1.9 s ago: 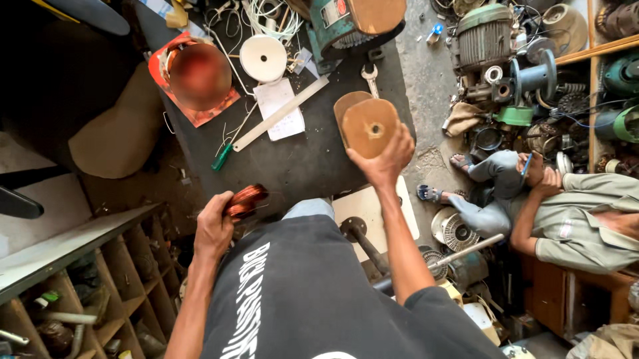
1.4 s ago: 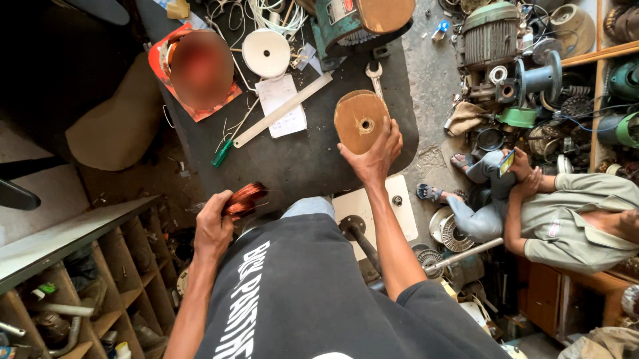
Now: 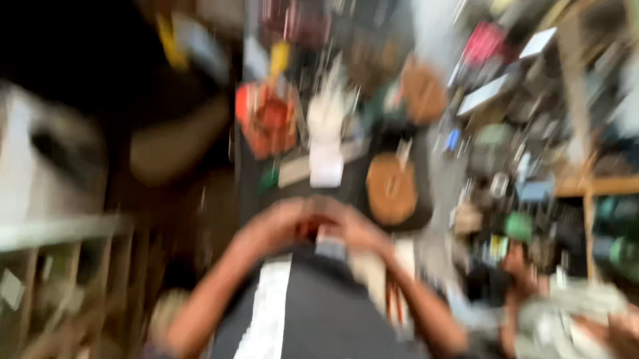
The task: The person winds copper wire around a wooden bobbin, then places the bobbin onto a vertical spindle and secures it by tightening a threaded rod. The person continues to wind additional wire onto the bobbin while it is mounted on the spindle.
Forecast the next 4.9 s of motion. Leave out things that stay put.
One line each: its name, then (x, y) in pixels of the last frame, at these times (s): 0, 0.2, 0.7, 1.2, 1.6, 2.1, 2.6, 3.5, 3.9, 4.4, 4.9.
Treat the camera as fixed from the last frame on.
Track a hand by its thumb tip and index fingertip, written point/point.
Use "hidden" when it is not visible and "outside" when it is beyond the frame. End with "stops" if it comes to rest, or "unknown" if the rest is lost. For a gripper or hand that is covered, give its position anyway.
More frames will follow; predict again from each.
copper wire coil: (312, 227) (300, 222) (302, 224) (303, 214) (307, 223) (297, 212) (288, 208) (320, 201) (319, 197) (323, 193) (327, 191)
left hand: (306, 241)/(317, 222) (296, 220)/(303, 207) (301, 224)/(302, 195) (304, 224)/(305, 186) (305, 222)/(311, 193) (289, 212)/(287, 209) (279, 211)/(277, 210) (315, 199)/(318, 192) (319, 193)/(314, 186) (321, 190)/(315, 184) (325, 188)/(322, 180)
right hand: (318, 233)/(310, 209) (314, 231)/(306, 197) (316, 217)/(308, 209) (321, 209)/(314, 201) (317, 208)/(312, 202) (306, 163)/(302, 161) (293, 147)/(287, 146) (326, 183)/(328, 179) (333, 187)/(328, 180) (333, 193)/(328, 178) (332, 188)/(338, 181)

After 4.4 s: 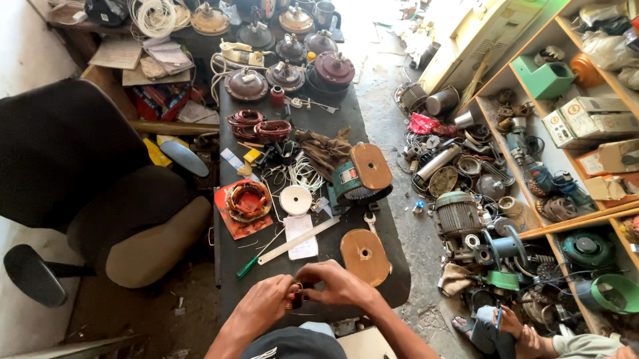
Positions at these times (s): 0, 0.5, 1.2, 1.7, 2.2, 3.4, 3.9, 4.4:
copper wire coil: (295, 295) (297, 294) (296, 295) (291, 305) (293, 293) (280, 307) (278, 317) (279, 329)
left hand: (291, 295)/(286, 289) (295, 292)/(292, 285) (294, 294)/(295, 286) (281, 300)/(292, 293) (286, 294)/(293, 282) (275, 304)/(274, 295) (272, 324)/(281, 308) (275, 325)/(277, 309)
right hand: (305, 292)/(299, 279) (303, 289)/(307, 282) (305, 291)/(303, 283) (306, 290)/(305, 290) (305, 287)/(299, 280) (280, 323)/(289, 311) (292, 315)/(286, 304) (291, 315)/(290, 307)

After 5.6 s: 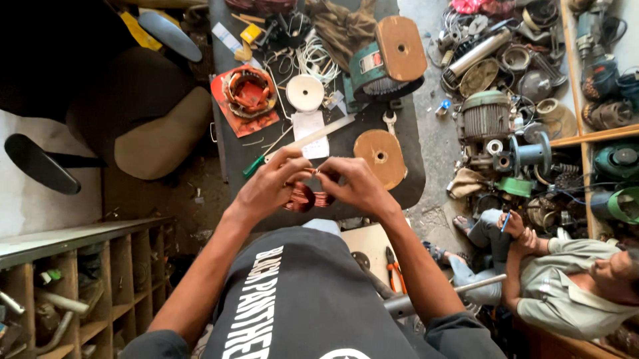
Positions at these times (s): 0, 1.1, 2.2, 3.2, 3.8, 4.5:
copper wire coil: (308, 192) (305, 181) (293, 184) (305, 191) (304, 191) (305, 183)
left hand: (298, 182)/(308, 164) (305, 183)/(319, 140) (282, 177)/(296, 184) (306, 177)/(301, 187) (311, 176)/(313, 182) (310, 172)/(306, 174)
right hand: (320, 178)/(322, 172) (308, 193)/(308, 170) (295, 195)/(329, 143) (317, 177)/(317, 148) (317, 169)/(327, 139) (312, 182)/(316, 166)

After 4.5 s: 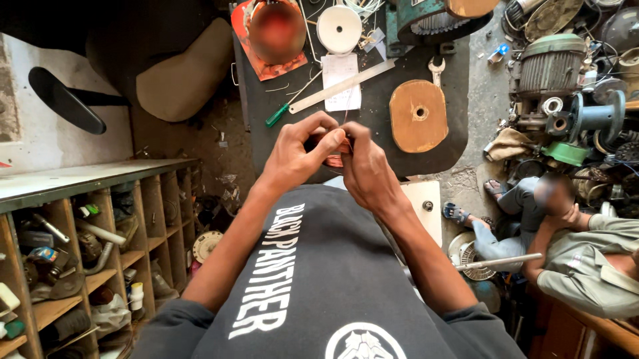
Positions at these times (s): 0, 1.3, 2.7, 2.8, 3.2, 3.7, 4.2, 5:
copper wire coil: (333, 147) (328, 129) (322, 135) (321, 134) (310, 139) (322, 156) (324, 151) (320, 163)
left hand: (338, 134)/(335, 137) (325, 113)/(321, 118) (304, 113)/(308, 125) (303, 114)/(308, 127) (310, 116)/(310, 124) (335, 146)/(326, 151) (322, 133)/(323, 135) (323, 127)/(320, 145)
right hand: (342, 146)/(345, 127) (319, 144)/(320, 138) (325, 144)/(327, 131) (313, 139)/(319, 129) (323, 141)/(325, 136) (341, 142)/(344, 136) (349, 130)/(345, 121) (328, 144)/(331, 136)

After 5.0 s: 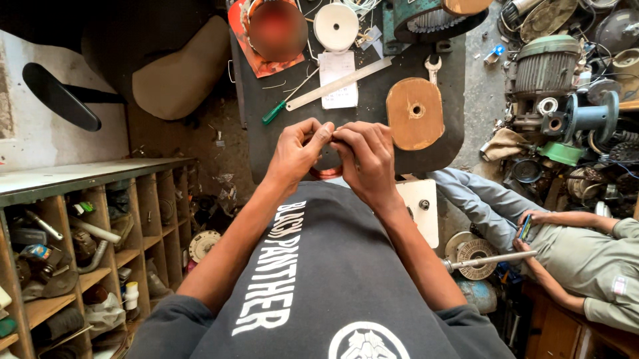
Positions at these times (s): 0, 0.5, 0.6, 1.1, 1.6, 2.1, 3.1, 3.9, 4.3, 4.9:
copper wire coil: (326, 160) (330, 165) (330, 164) (330, 147) (306, 128) (314, 119) (391, 61) stops
stepped wooden bobbin: (414, 114) (414, 114) (414, 114) (414, 114) (414, 114) (414, 114) (411, 96) (406, 91) (427, 98) (584, 221)
left hand: (331, 125)/(327, 143) (335, 146)/(329, 152) (334, 140)/(329, 150) (317, 125)/(319, 122) (293, 123)/(293, 106) (312, 110)/(312, 94) (403, 99)/(385, 94) (395, 100)/(392, 93) (409, 117)/(418, 82) (521, 207)/(601, 182)
right hand: (335, 142)/(338, 133) (336, 160)/(342, 149) (335, 159)/(341, 145) (341, 139)/(336, 131) (331, 139)/(334, 126) (422, 105)/(429, 96) (417, 101)/(414, 97) (410, 106)/(406, 100) (422, 129)/(427, 98) (523, 220)/(586, 196)

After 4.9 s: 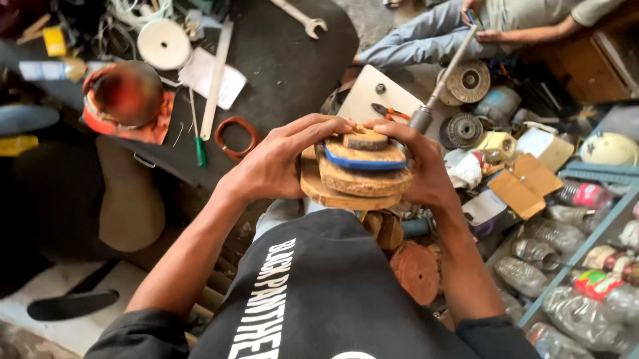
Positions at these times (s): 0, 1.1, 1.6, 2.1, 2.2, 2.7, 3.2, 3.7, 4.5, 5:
stepped wooden bobbin: (356, 168) (489, 105) (498, 10) (471, 25) (463, 42) (440, 77) (437, 76) (435, 81) (441, 80) (455, 73)
left hand: (330, 185)/(348, 122) (460, 117)/(497, 60) (477, 14)/outside (442, 39)/(474, 1) (437, 51)/(468, 13) (415, 88)/(443, 54) (431, 51)/(439, 59) (436, 55)/(439, 65) (436, 64)/(447, 65) (452, 47)/(450, 60)
right hand: (364, 184)/(377, 129) (484, 134)/(506, 80) (481, 37)/outside (459, 61)/(485, 21) (452, 73)/(477, 33) (430, 107)/(452, 70) (428, 107)/(450, 68) (423, 116)/(443, 104) (426, 128)/(415, 125) (423, 107)/(420, 109)

